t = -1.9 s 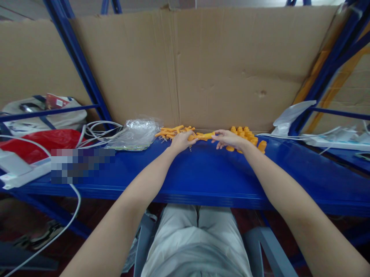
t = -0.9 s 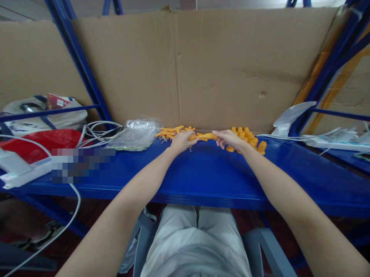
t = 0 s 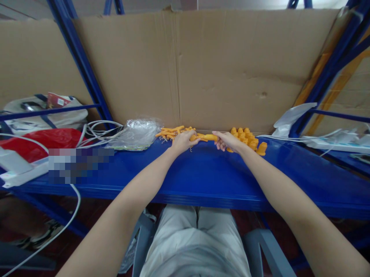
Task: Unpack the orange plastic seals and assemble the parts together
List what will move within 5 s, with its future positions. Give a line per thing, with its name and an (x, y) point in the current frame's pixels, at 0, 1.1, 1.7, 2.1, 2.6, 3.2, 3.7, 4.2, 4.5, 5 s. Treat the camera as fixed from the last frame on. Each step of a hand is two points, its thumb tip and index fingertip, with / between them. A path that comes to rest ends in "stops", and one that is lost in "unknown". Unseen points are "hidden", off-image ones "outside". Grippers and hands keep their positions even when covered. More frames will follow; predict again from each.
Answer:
orange corkscrew with sleeve: (206, 137) (217, 128) (222, 136) (223, 136) (223, 136) (223, 136) (223, 136) (223, 136) (223, 136) hidden
orange T-handle corkscrew: hidden (200, 136) (200, 136) (200, 136) (201, 142) (208, 152) (205, 151) (205, 150) (204, 148) (201, 143)
orange plastic sleeve: hidden hidden hidden hidden hidden hidden (231, 148) (230, 147) (223, 146) (222, 140)
left hand: (198, 139)/(195, 136) (197, 140)/(198, 130) (194, 143)/(197, 141) (193, 137)/(197, 137) (199, 138)/(204, 136) (209, 152)/(210, 153) (201, 150)/(205, 151) (201, 151)/(199, 152) (201, 150)/(201, 149) (200, 144)/(199, 143)
right hand: (211, 131)/(214, 142) (219, 134)/(219, 131) (222, 139)/(223, 137) (225, 139)/(223, 134) (224, 143)/(221, 144) (224, 143)/(222, 143) (226, 141)/(226, 140) (229, 143)/(230, 140) (222, 144)/(224, 144) (224, 142)/(221, 138)

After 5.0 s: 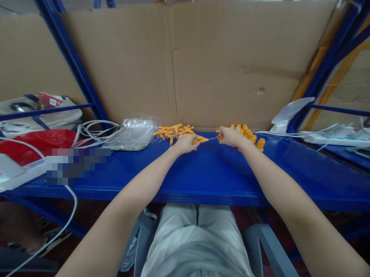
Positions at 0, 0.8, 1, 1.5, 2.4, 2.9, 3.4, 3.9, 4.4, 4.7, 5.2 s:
orange plastic sleeve: (220, 137) (212, 139) (212, 139) (212, 139) (210, 136) stops
left hand: (198, 142)/(197, 141) (197, 143)/(197, 138) (194, 141)/(196, 136) (195, 142)/(197, 138) (193, 141)/(194, 136) stops
right hand: (222, 139)/(219, 136) (210, 141)/(206, 140) (208, 141)/(204, 141) (207, 139)/(203, 137) (211, 132)/(212, 136) (209, 137)/(214, 134) (209, 125)/(215, 140) (209, 139)/(210, 134) stops

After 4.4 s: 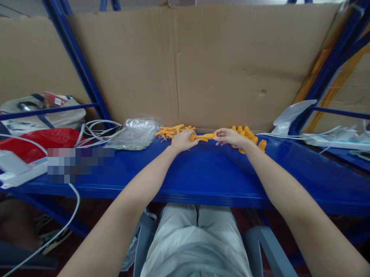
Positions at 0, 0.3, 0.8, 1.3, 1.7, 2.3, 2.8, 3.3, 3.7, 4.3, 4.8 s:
orange T-handle corkscrew: (197, 137) (197, 136) (197, 136) (198, 136) (198, 135) (207, 123) (222, 132) (219, 130) (217, 129) (216, 132) (216, 132)
orange plastic sleeve: (210, 136) (210, 136) (210, 136) (210, 136) (210, 135) (220, 125) hidden hidden hidden hidden hidden
left hand: (198, 140)/(195, 135) (198, 137)/(194, 134) (198, 138)/(193, 135) (198, 138)/(194, 135) (198, 136)/(195, 134) (192, 138)/(196, 131) (189, 140)/(194, 140) (192, 143)/(195, 141) (192, 143)/(196, 143) (192, 144)/(196, 143) (194, 138)/(199, 137)
right hand: (211, 140)/(213, 135) (210, 139)/(212, 134) (210, 139)/(212, 135) (209, 133)/(214, 140) (210, 131)/(215, 139) (220, 124)/(223, 127) (219, 136)/(223, 133) (218, 140)/(222, 134) (220, 137)/(222, 133) (219, 140)/(223, 136) (218, 141)/(222, 135)

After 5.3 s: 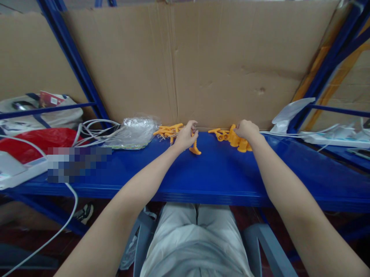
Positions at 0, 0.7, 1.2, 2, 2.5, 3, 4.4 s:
orange T-handle corkscrew: (195, 146) (195, 153) (198, 151) (197, 148) (197, 140) (196, 138) (196, 136)
orange plastic sleeve: (234, 137) (223, 142) (216, 142) (218, 142) (211, 139) (211, 137) (210, 135)
left hand: (195, 131)/(197, 124) (203, 146)/(208, 136) (201, 153)/(191, 155) (196, 149)/(191, 149) (195, 142)/(194, 137) (195, 140)/(194, 137) (197, 138)/(194, 135)
right hand: (235, 130)/(237, 128) (222, 138)/(224, 138) (214, 147)/(216, 147) (221, 141)/(216, 140) (213, 142)/(206, 138) (214, 142)/(207, 133) (210, 131)/(214, 139)

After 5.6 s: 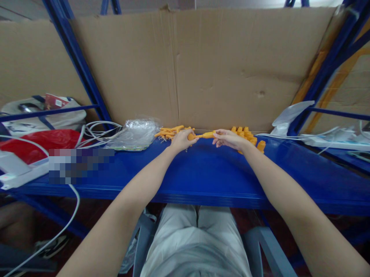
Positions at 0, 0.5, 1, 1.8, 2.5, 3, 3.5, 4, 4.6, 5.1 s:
orange T-handle corkscrew: (195, 137) (195, 137) (201, 133) (211, 132) stops
orange plastic sleeve: (209, 135) (209, 136) (216, 128) (215, 138) stops
left hand: (198, 138)/(194, 136) (197, 139)/(194, 136) (196, 137)/(197, 126) (190, 146)/(195, 146) (191, 144)/(195, 145) (191, 143)/(195, 143) (186, 147)/(193, 143) stops
right hand: (209, 134)/(212, 135) (209, 130)/(213, 138) (218, 123)/(219, 127) (214, 141)/(215, 136) (213, 141)/(212, 137) (215, 140)/(212, 132) (230, 133)/(226, 127) (235, 137)/(232, 135) (233, 138)/(232, 135) (232, 138)/(230, 136)

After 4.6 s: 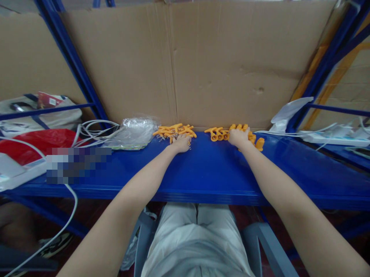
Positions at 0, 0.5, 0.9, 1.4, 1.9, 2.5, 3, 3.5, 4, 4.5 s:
orange T-handle corkscrew: (188, 142) (189, 140) (192, 140) (194, 142) (194, 141) stops
orange plastic sleeve: hidden hidden (228, 140) (212, 144) (211, 143) (214, 141) (214, 143) (212, 139) (211, 136) (211, 135)
left hand: (186, 145)/(192, 142) (186, 143)/(191, 141) (190, 142)/(194, 142) (192, 144)/(195, 145) (195, 142)/(194, 144) (194, 142)/(194, 143) (193, 142)/(194, 144) (193, 143)/(193, 144) (192, 144)/(192, 145) (195, 141)/(195, 141)
right hand: (232, 136)/(230, 132) (230, 135)/(229, 133) (229, 137)/(226, 135) (208, 150)/(208, 143) (206, 149)/(209, 143) (213, 148)/(211, 138) (218, 145)/(214, 143) (213, 143)/(211, 139) (211, 139)/(208, 134) (210, 137)/(206, 134)

